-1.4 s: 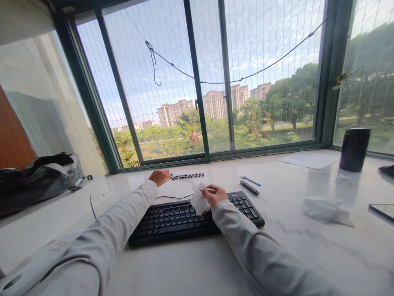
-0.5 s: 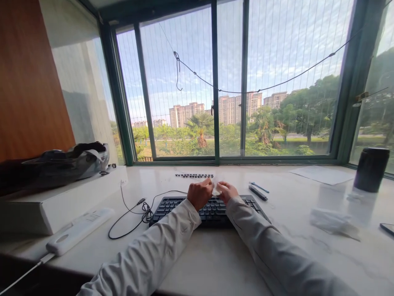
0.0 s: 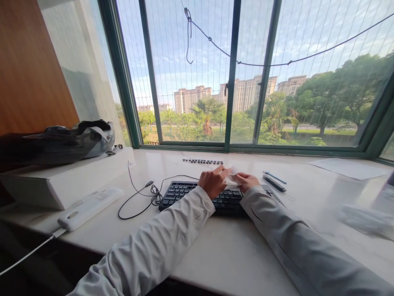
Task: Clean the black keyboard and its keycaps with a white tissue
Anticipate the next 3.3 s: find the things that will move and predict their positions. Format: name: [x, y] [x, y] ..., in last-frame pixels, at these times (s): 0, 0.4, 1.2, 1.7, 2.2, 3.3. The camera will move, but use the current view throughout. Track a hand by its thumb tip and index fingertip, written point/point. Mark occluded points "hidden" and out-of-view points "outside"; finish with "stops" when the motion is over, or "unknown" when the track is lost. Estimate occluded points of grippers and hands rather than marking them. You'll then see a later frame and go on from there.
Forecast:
small black keycap: hidden hidden [226, 176] [228, 175] hidden [220, 181]
left hand: [228, 181]/[232, 170] [230, 178]/[231, 173] [229, 177]/[229, 175] [230, 179]/[230, 173] [228, 180]/[234, 171] [221, 187]/[220, 184]

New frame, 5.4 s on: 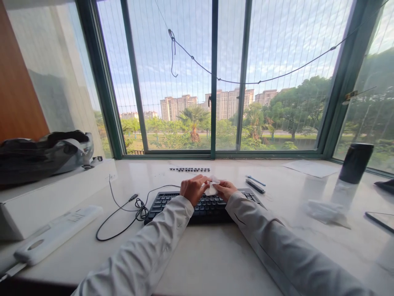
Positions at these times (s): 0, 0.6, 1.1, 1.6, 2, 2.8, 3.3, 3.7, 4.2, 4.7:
right hand: [213, 184]/[211, 183] [214, 188]/[217, 187] [212, 186]/[215, 186] [214, 184]/[216, 184] [215, 181]/[218, 183] [216, 183]/[218, 179] [215, 182]/[215, 180] [213, 182]/[211, 179] [212, 182]/[212, 183] [213, 183]/[214, 181]

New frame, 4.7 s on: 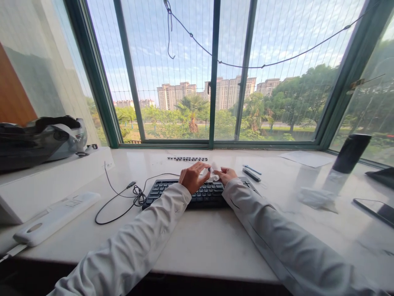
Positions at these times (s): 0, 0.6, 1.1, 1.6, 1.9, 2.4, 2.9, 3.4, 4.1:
small black keycap: [209, 169] hidden hidden hidden hidden hidden [210, 172] [204, 166] [177, 183]
left hand: [210, 172]/[211, 168] [210, 173]/[211, 170] [207, 173]/[211, 164] [209, 175]/[211, 166] [211, 175]/[211, 166] [213, 175]/[211, 167] [212, 175]/[210, 166] [206, 168]/[206, 163] [178, 183]/[178, 181]
right hand: [210, 171]/[211, 170] [211, 168]/[212, 172] [208, 175]/[210, 176] [211, 171]/[211, 171] [212, 169]/[212, 170] [212, 168]/[212, 170] [215, 165]/[215, 167] [223, 162]/[222, 163] [217, 164]/[217, 166]

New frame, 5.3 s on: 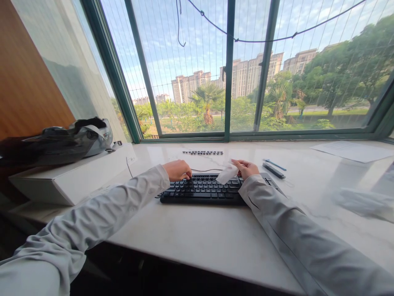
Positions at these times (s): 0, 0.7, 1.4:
left hand: [188, 178]/[191, 180] [188, 181]/[190, 175] [201, 175]/[196, 170]

